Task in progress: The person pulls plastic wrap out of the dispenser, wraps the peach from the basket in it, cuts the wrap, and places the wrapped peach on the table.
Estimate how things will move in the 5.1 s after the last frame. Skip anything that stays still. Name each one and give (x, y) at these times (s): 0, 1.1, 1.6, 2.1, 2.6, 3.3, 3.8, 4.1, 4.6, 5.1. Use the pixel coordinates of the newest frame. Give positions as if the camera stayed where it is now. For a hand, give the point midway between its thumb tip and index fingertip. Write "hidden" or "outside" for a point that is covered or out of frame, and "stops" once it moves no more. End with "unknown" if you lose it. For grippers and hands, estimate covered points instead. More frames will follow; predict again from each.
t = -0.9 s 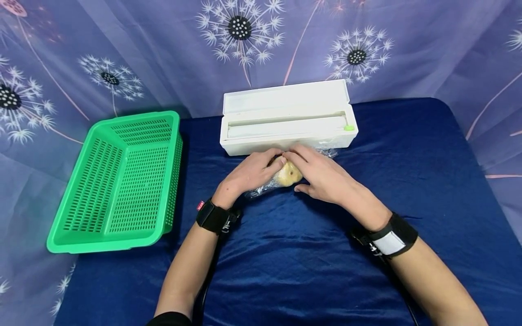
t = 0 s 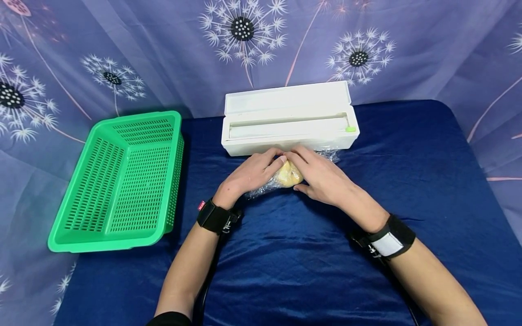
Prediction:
yellow-pink peach: (288, 173) (292, 173) (293, 176) (292, 174) (296, 172) (290, 159) (292, 159) (295, 161) (297, 165) (297, 169)
clear plastic wrap sheet: (285, 177) (298, 172) (304, 171) (312, 167) (297, 163) (296, 170) (297, 170) (300, 171) (299, 162) (297, 158)
left hand: (289, 156) (298, 172) (298, 177) (301, 172) (299, 170) (287, 154) (289, 154) (294, 156) (294, 157) (299, 160)
right hand: (291, 172) (295, 167) (295, 168) (312, 150) (339, 122) (300, 167) (297, 170) (299, 176) (305, 179) (310, 169)

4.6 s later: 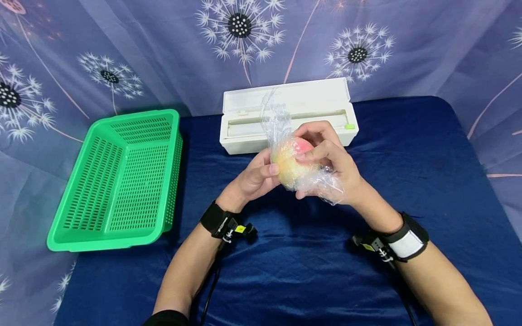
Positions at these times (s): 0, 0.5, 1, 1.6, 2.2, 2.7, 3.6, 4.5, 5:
yellow-pink peach: (294, 163) (295, 167) (298, 170) (300, 176) (302, 182) (302, 179) (296, 162) (289, 166) (295, 175)
clear plastic wrap sheet: (297, 160) (295, 156) (295, 156) (296, 158) (297, 163) (298, 160) (288, 142) (291, 202) (302, 212)
left hand: (292, 155) (297, 158) (299, 163) (301, 172) (301, 176) (302, 172) (300, 157) (272, 173) (277, 203)
right hand: (302, 177) (308, 167) (308, 155) (312, 153) (311, 151) (314, 139) (330, 131) (306, 172) (301, 189)

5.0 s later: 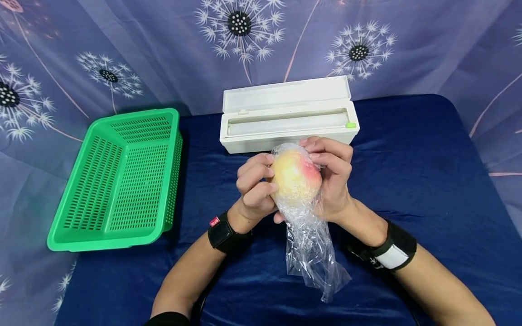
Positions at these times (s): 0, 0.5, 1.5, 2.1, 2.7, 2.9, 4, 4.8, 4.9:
yellow-pink peach: (295, 175) (299, 175) (302, 173) (302, 172) (302, 173) (302, 174) (304, 174) (306, 180) (307, 181)
clear plastic wrap sheet: (303, 213) (307, 212) (316, 197) (317, 186) (316, 175) (317, 172) (311, 172) (309, 180) (310, 181)
left hand: (277, 203) (282, 198) (291, 188) (293, 181) stops
right hand: (302, 190) (314, 178) (308, 182) (312, 175) (317, 168) (317, 167) (307, 154) (316, 163) (317, 162)

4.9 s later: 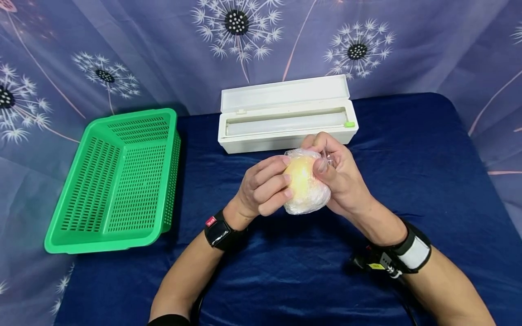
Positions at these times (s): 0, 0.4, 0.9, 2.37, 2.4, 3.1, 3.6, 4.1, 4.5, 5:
yellow-pink peach: (306, 182) (306, 184) (307, 186) (293, 166) (292, 165) (289, 147) (286, 142) (285, 149) (285, 160) (286, 165)
clear plastic wrap sheet: (308, 182) (308, 185) (309, 186) (295, 167) (294, 166) (291, 145) (287, 140) (286, 146) (285, 158) (286, 163)
left hand: (291, 184) (291, 186) (293, 190) (290, 169) (290, 169) (289, 146) (285, 147) (280, 153) (281, 165) (281, 170)
right hand: (316, 162) (317, 161) (319, 159) (319, 146) (319, 146) (319, 141) (309, 149) (305, 154) (297, 160) (296, 166)

